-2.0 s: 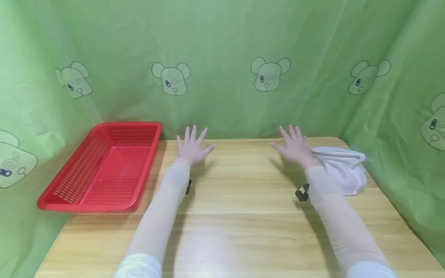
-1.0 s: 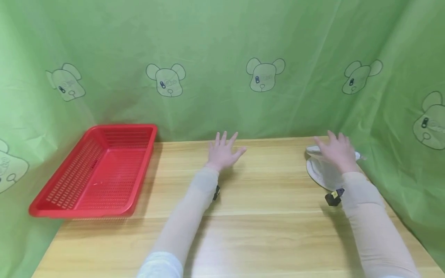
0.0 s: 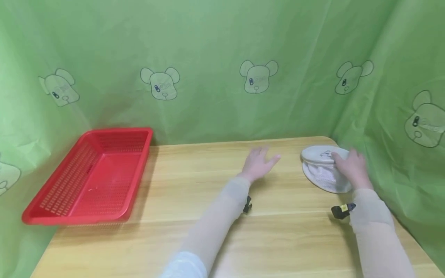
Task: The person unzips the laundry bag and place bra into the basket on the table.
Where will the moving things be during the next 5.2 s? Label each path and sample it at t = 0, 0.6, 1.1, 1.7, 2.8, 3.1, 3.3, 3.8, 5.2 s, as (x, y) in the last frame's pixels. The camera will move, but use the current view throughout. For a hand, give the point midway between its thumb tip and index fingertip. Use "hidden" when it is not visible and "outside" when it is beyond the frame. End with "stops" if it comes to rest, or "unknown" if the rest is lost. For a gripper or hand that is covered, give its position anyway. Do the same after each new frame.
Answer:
white round mesh laundry bag: (326, 164) (327, 164) (327, 164) (319, 164) (301, 162) (292, 161) (287, 160) (276, 159) (245, 160)
left hand: (285, 149) (298, 156) (307, 160) (306, 162) (290, 165) (282, 164) (278, 165) (268, 164) (239, 166)
right hand: (353, 149) (356, 158) (355, 161) (345, 161) (325, 161) (315, 160) (310, 159) (298, 157) (267, 158)

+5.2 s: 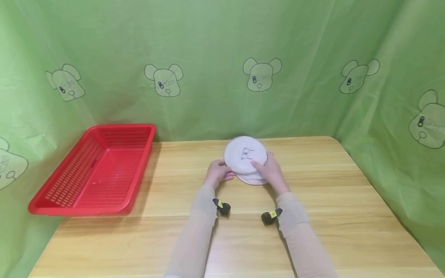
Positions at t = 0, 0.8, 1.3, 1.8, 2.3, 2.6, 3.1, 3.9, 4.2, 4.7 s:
white round mesh laundry bag: (246, 158) (234, 159) (225, 159) (224, 159) (225, 159) (226, 159) (226, 160) stops
left hand: (241, 164) (228, 164) (217, 160) (215, 156) (215, 156) (216, 158) (218, 164) (217, 163) (214, 155) (216, 160)
right hand: (269, 157) (255, 159) (248, 162) (248, 161) (259, 161) (257, 165) (255, 161) (254, 159) (256, 161) (256, 163)

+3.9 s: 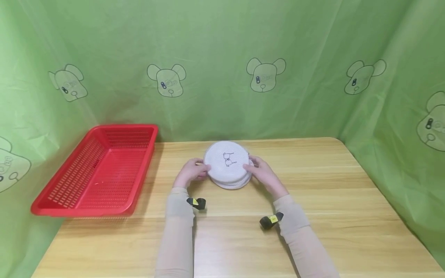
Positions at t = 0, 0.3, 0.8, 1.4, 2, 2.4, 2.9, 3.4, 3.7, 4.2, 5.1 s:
left hand: (219, 164) (217, 156) (219, 161) (224, 173) (218, 157) (219, 160) (223, 173) (225, 180) (227, 182) (226, 181) (224, 161)
right hand: (257, 160) (260, 162) (259, 164) (258, 163) (260, 165) (261, 166) (262, 163) (261, 159) (263, 157) (263, 156) (265, 165)

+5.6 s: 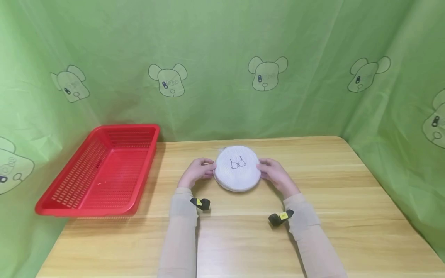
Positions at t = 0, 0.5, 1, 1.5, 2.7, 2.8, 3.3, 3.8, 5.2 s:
left hand: (226, 163) (223, 152) (230, 143) (236, 146) (236, 149) (236, 149) (235, 151) stops

